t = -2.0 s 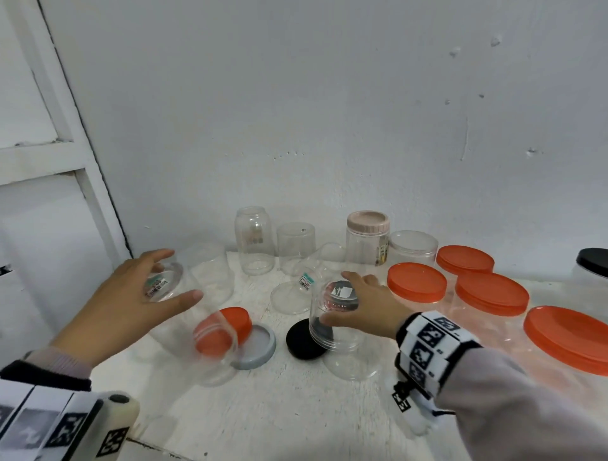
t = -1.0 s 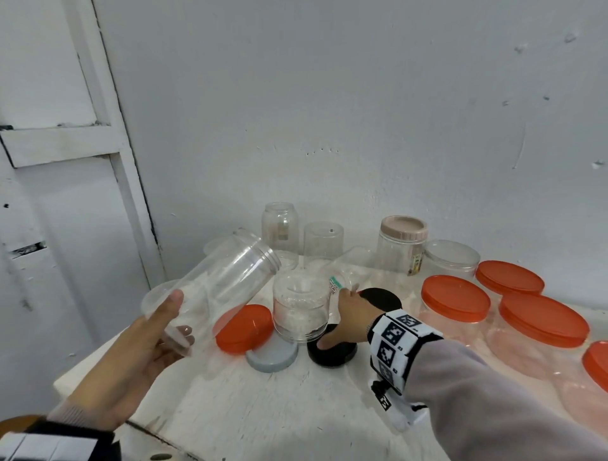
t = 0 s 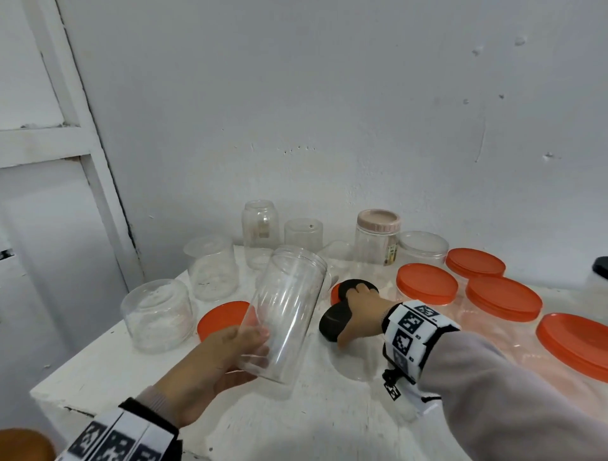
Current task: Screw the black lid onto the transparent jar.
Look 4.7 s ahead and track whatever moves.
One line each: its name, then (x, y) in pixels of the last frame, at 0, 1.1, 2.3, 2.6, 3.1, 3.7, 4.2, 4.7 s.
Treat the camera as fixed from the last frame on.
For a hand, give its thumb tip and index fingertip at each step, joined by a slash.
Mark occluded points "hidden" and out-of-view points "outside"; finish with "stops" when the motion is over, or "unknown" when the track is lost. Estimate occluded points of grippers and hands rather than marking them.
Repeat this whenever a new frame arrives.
tall transparent jar: (283, 314) (375, 356) (377, 367) stops
black lid: (336, 322) (405, 290) (385, 312) stops
left hand: (273, 340)/(271, 336) (390, 387)/(365, 309) (403, 370)/(371, 291) (398, 370)/(372, 294) (398, 367)/(372, 295) (403, 370)/(375, 294) stops
right hand: (334, 337)/(348, 299) (394, 319)/(380, 263) (373, 352)/(346, 295) (352, 339)/(365, 298) (349, 330)/(367, 293) (350, 333)/(363, 294) (359, 343)/(348, 298) (368, 345)/(343, 295)

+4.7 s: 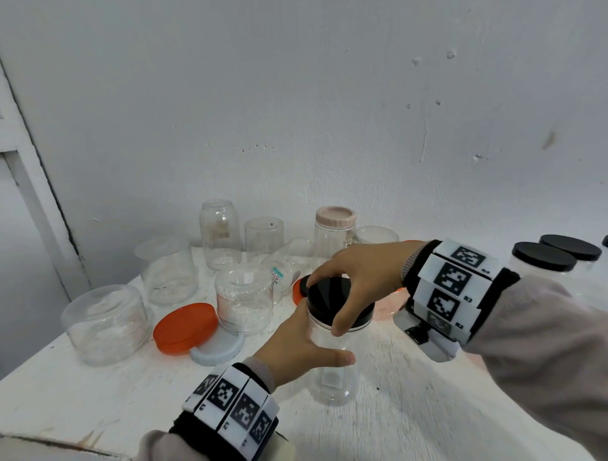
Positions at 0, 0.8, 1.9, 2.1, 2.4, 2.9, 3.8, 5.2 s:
right hand: (324, 332)/(301, 288) (318, 329)/(304, 287) (326, 330)/(296, 289) (308, 323)/(306, 283) (333, 332)/(297, 289) (333, 332)/(298, 288) (322, 333)/(308, 285) (315, 329)/(310, 288)

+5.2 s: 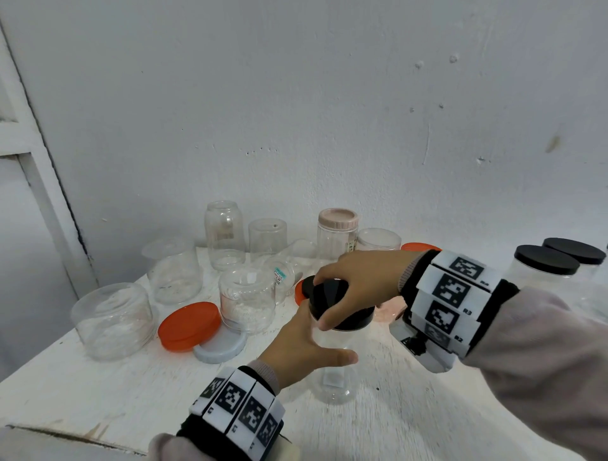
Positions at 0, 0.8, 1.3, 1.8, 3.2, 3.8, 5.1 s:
tall transparent jar: (337, 355) (338, 354) (337, 354) (337, 354) (384, 354) outside outside
black lid: (341, 304) (341, 303) (341, 304) (340, 305) (397, 309) outside outside
tall transparent jar with teal sticker: (294, 263) (294, 263) (294, 263) (294, 263) (294, 263) (297, 242) (305, 253)
left hand: (358, 352)/(333, 289) (358, 354)/(330, 291) (359, 353)/(330, 290) (358, 354)/(331, 291) (351, 320)/(353, 293) (313, 253)/(287, 235) (313, 239)/(299, 267)
right hand: (315, 327)/(311, 288) (336, 335)/(304, 287) (336, 335)/(300, 288) (332, 335)/(299, 289) (371, 327)/(365, 276) outside (470, 236)/(475, 214)

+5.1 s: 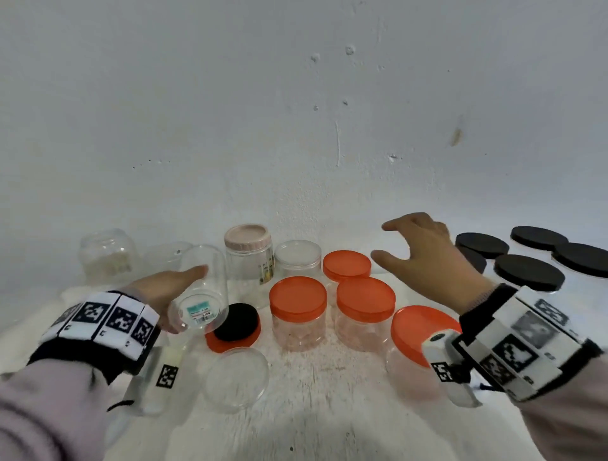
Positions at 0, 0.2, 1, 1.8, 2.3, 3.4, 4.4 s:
tall transparent jar with teal sticker: (201, 290) (194, 289) (147, 366) (174, 379) (161, 404) (161, 411) (160, 413)
black lid: (236, 321) (236, 321) (225, 325) (198, 291) (158, 341) (159, 348) (161, 348)
left hand: (210, 271)/(198, 306) (194, 269)/(181, 303) (134, 408)/(139, 351) (184, 427)/(161, 352) (176, 389)/(150, 337) (178, 393)/(149, 339) (179, 393)/(150, 340)
right hand: (374, 253)/(380, 225) (271, 291)/(275, 262) (211, 347)/(217, 314) (167, 307)/(175, 268) (137, 379)/(109, 327) (117, 400)/(124, 330) (111, 398)/(139, 327)

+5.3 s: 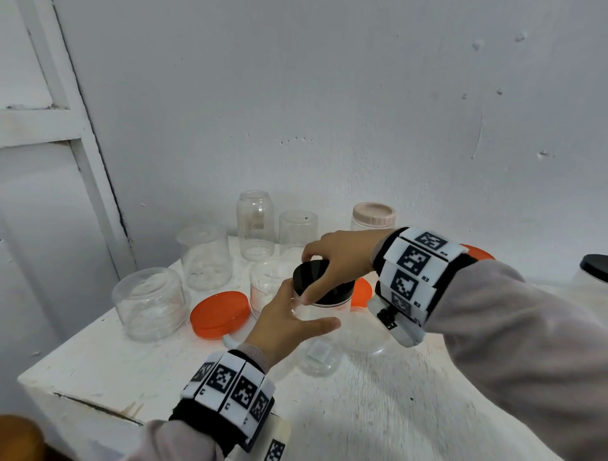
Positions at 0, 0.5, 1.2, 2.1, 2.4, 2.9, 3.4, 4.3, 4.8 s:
right hand: (296, 301)/(303, 267) (304, 305)/(299, 265) (293, 301)/(294, 262) (290, 296)/(294, 264) (306, 304)/(288, 267) (303, 300)/(289, 267) (298, 301)/(292, 266) (306, 305)/(287, 268) (309, 307)/(290, 266)

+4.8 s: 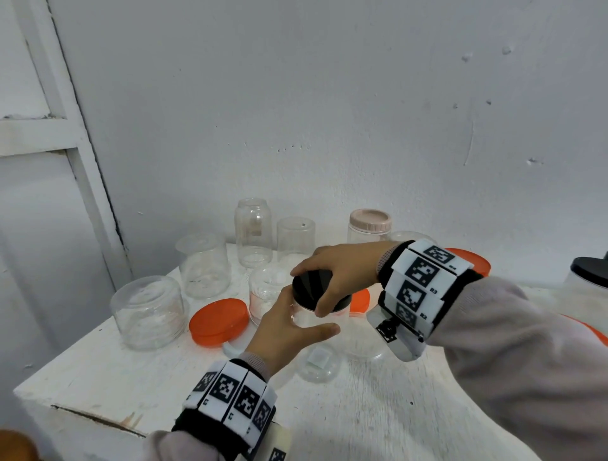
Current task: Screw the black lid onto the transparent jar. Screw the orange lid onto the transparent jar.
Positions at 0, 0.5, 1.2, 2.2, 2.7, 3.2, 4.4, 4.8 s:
short wide transparent jar: (269, 293) (269, 293) (269, 293) (281, 289) (288, 281) (298, 302) (299, 317) (316, 334)
tall transparent jar with teal sticker: (319, 336) (320, 339) (330, 336) outside outside outside hidden hidden
black lid: (321, 291) (322, 293) (337, 289) outside outside outside hidden hidden
orange lid: (357, 301) (357, 301) (357, 301) (357, 301) (357, 301) (357, 301) (335, 276) (337, 277)
left hand: (338, 324)/(310, 282) (337, 327)/(312, 282) (336, 338)/(324, 278) (296, 276)/(261, 244) (281, 261)/(264, 253) (287, 276)/(281, 274) (295, 325)/(276, 316) (321, 352)/(295, 312)
right hand: (309, 313)/(289, 272) (305, 314)/(290, 271) (312, 307)/(316, 266) outside outside (464, 277)/(472, 255) (322, 295)/(342, 259) (322, 295)/(335, 263)

